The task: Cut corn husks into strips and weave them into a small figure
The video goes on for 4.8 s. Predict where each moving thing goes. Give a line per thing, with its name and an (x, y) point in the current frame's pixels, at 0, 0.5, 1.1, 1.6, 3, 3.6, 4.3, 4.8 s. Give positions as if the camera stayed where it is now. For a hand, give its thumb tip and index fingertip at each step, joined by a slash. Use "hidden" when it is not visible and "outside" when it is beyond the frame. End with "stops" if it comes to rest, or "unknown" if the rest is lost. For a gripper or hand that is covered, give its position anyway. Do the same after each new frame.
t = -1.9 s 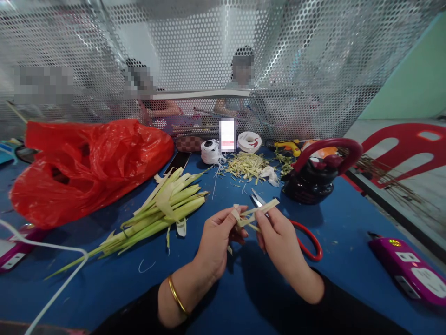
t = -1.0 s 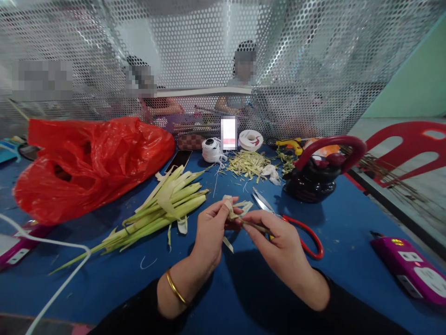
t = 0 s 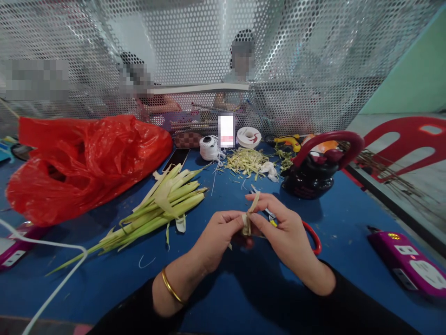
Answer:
small woven corn husk figure: (247, 221) (246, 221) (240, 210) (243, 212) (244, 212) (245, 217) (258, 233) (250, 229)
left hand: (254, 212)/(262, 227) (250, 214)/(253, 224) (246, 208)/(250, 208) (249, 214)/(252, 215) (252, 217)/(248, 217) (253, 222)/(252, 222) (257, 238)/(262, 242) (260, 212)/(263, 237)
right hand: (253, 212)/(251, 218) (254, 211)/(259, 222) (252, 214)/(247, 212) (252, 213)/(255, 218) (249, 212)/(253, 222) (251, 212)/(252, 213) (267, 200)/(265, 210) (256, 206)/(251, 210)

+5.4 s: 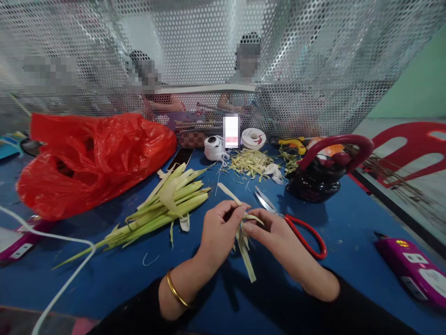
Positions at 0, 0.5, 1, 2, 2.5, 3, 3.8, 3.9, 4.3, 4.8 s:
small woven corn husk figure: (243, 223) (244, 222) (245, 222) (243, 221) (239, 218) (238, 216) (241, 221) (241, 221) (249, 226) (254, 228)
left hand: (246, 206)/(249, 208) (245, 207)/(248, 210) (250, 208)/(250, 215) (251, 203)/(248, 213) (246, 200)/(244, 208) (242, 201)/(241, 207) (238, 204)/(243, 213) (236, 204)/(242, 213) (245, 209)/(250, 219) (249, 211)/(252, 222)
right hand: (241, 224)/(245, 224) (240, 224)/(241, 226) (244, 223)/(245, 229) (248, 219)/(250, 228) (246, 224)/(250, 220) (253, 215)/(255, 222) (253, 214)/(252, 224) (257, 209)/(254, 218) (255, 208)/(260, 222) (261, 208)/(264, 218)

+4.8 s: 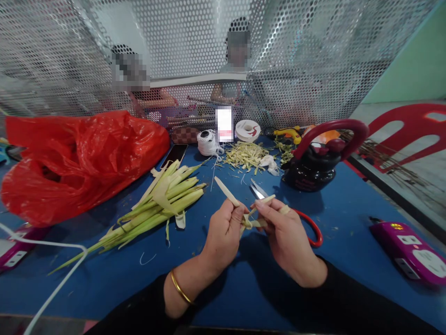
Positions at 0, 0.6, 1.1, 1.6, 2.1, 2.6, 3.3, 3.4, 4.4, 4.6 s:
small woven corn husk figure: (247, 221) (246, 222) (244, 219) (248, 221) (251, 224) (253, 225) (255, 227) (255, 230) (251, 220) (240, 209)
left hand: (243, 205)/(246, 216) (243, 204)/(245, 214) (241, 200)/(242, 212) (248, 205)/(247, 217) (253, 209)/(250, 222) (257, 212)/(252, 224) (261, 211)/(258, 226) (264, 214)/(260, 229) (252, 207)/(259, 221) (242, 198)/(249, 209)
right hand: (254, 201)/(258, 211) (252, 199)/(248, 203) (249, 203)/(252, 213) (256, 200)/(260, 212) (265, 193)/(268, 208) (269, 191)/(272, 206) (258, 191)/(255, 200) (249, 201)/(249, 214) (255, 192)/(250, 202) (245, 214)/(245, 216)

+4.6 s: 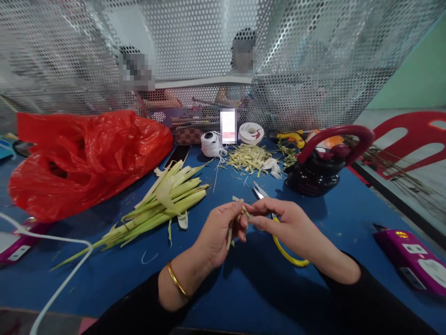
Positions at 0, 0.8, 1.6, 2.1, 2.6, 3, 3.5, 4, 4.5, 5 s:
small woven corn husk figure: (243, 210) (244, 208) (244, 209) (242, 210) (240, 207) (246, 204) (252, 226) (246, 207) (249, 208) (244, 208)
left hand: (246, 200)/(253, 211) (253, 208)/(252, 201) (247, 199)/(251, 200) (246, 200)/(250, 205) (242, 198)/(249, 205) (250, 203)/(252, 204) (262, 222)/(261, 230) (252, 211)/(254, 212) (256, 213)/(254, 209) (246, 201)/(248, 210)
right hand: (249, 216)/(248, 218) (243, 224)/(253, 244) (246, 232)/(261, 254) (242, 246)/(262, 263) (257, 210)/(255, 209) (259, 202)/(261, 217) (263, 199)/(268, 213) (259, 204)/(256, 212) (259, 206)/(260, 218) (249, 213)/(249, 221)

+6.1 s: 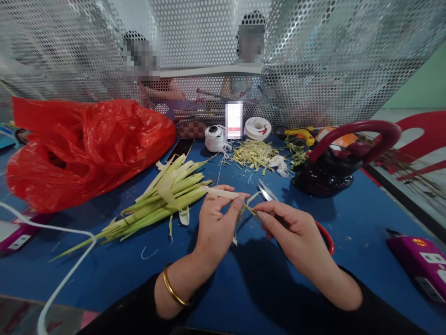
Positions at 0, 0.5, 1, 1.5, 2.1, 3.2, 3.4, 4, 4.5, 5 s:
small woven corn husk figure: (247, 207) (252, 210) (250, 210) (250, 212) (251, 214) (259, 216) stops
left hand: (241, 196)/(248, 195) (250, 207)/(257, 204) (246, 205)/(254, 205) (248, 204)/(254, 206) (249, 205)/(247, 215) (256, 210)/(258, 219) (255, 209)/(258, 218) stops
right hand: (258, 212)/(251, 214) (254, 211)/(249, 215) (250, 215)/(248, 218) (250, 217)/(248, 217) (255, 218)/(251, 221) (259, 203)/(263, 216) (260, 204)/(264, 217) (266, 203)/(268, 216) (261, 207)/(264, 218) (266, 206)/(267, 220)

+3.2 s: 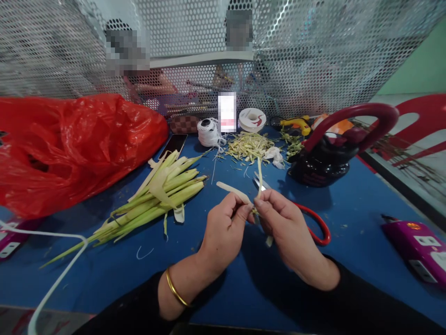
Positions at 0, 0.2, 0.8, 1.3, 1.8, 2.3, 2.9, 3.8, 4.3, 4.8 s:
left hand: (250, 204)/(252, 214) (250, 204)/(252, 213) (248, 204)/(250, 213) (253, 203)/(251, 210) (251, 204)/(249, 212) (251, 203)/(248, 211) (259, 202)/(256, 214) (249, 198)/(248, 207) (243, 188)/(256, 211) (259, 229)/(266, 239)
right hand: (253, 197)/(258, 210) (253, 198)/(258, 211) (260, 197)/(263, 210) (255, 201)/(258, 212) (260, 200)/(262, 214) (259, 199)/(261, 212) (253, 202)/(251, 199) (255, 203)/(253, 191) (276, 186)/(267, 182) (247, 210)/(245, 218)

